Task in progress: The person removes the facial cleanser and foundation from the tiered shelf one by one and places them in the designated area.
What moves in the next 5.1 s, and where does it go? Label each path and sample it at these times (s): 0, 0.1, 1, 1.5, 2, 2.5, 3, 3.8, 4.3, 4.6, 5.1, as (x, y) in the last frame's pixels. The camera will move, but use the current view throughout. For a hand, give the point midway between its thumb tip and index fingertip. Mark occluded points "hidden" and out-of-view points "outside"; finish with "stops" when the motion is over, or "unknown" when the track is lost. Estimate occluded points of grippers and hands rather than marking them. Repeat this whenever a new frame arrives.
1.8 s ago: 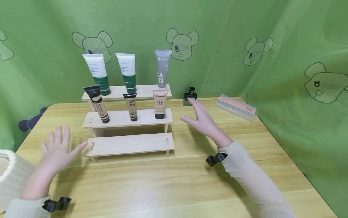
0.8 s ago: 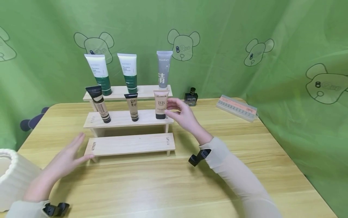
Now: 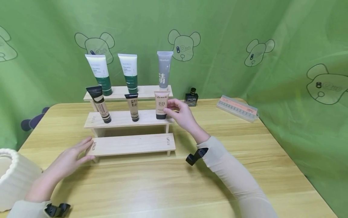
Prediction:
pink BB cream tube: (162, 105) (162, 105) (186, 105) (191, 116) (188, 123) (188, 122) stops
right hand: (174, 107) (174, 107) (197, 108) (201, 118) (199, 123) (199, 120) (201, 119) (203, 110) (186, 100) (171, 104) (152, 107)

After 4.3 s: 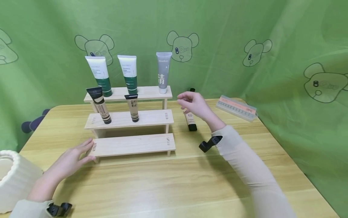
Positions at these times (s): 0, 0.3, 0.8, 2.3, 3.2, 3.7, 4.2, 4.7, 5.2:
small beige foundation tube: (133, 108) (133, 108) (133, 108) (144, 106) (194, 105) (203, 112) (204, 118) stops
right hand: (186, 101) (170, 104) (152, 108) (155, 107) (203, 106) (212, 113) (213, 116) stops

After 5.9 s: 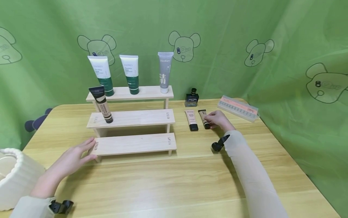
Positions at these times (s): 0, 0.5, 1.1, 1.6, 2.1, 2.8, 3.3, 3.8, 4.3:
black and beige foundation tube: (102, 105) (102, 105) (102, 105) (102, 105) (102, 105) (102, 105) (102, 105) (117, 104) (139, 104)
right hand: (214, 117) (216, 110) (189, 101) (159, 106) (133, 110) (116, 108) (115, 109) (129, 108) (151, 109)

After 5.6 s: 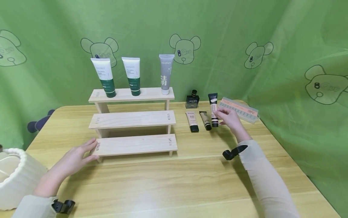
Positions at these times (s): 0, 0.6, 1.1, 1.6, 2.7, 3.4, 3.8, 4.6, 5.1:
black and beige foundation tube: (214, 110) (217, 119) stops
gray facial cleanser tube: (166, 74) (166, 74) (166, 74) (166, 74) (166, 74) (166, 74) (166, 74) (166, 75) (172, 79)
right hand: (223, 111) (225, 119) (226, 121) (227, 120) (214, 96) (181, 78) (178, 70) (177, 71) (183, 75)

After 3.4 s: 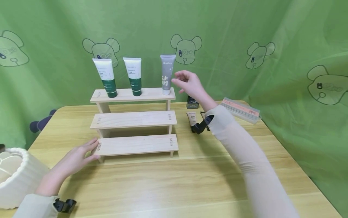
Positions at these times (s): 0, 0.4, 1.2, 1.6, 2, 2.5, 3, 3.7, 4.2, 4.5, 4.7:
gray facial cleanser tube: (167, 74) (167, 74) (168, 75) (173, 79) (182, 91) (194, 119) (195, 145) (202, 153) stops
right hand: (182, 79) (179, 71) (179, 71) (184, 75) (192, 87) (205, 114) (205, 136) (208, 143) (210, 145) stops

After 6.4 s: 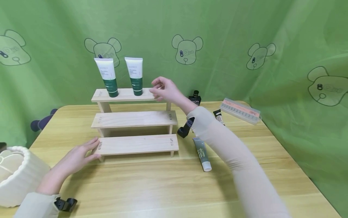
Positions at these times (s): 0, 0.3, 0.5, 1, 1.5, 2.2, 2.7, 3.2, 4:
white and green cleanser tube: (135, 76) (135, 76) (135, 76) (135, 76) (140, 80) (173, 94) (195, 110) (211, 131) (217, 149)
right hand: (160, 88) (152, 83) (149, 80) (147, 78) (153, 82) (184, 95) (206, 110) (222, 130) (227, 146)

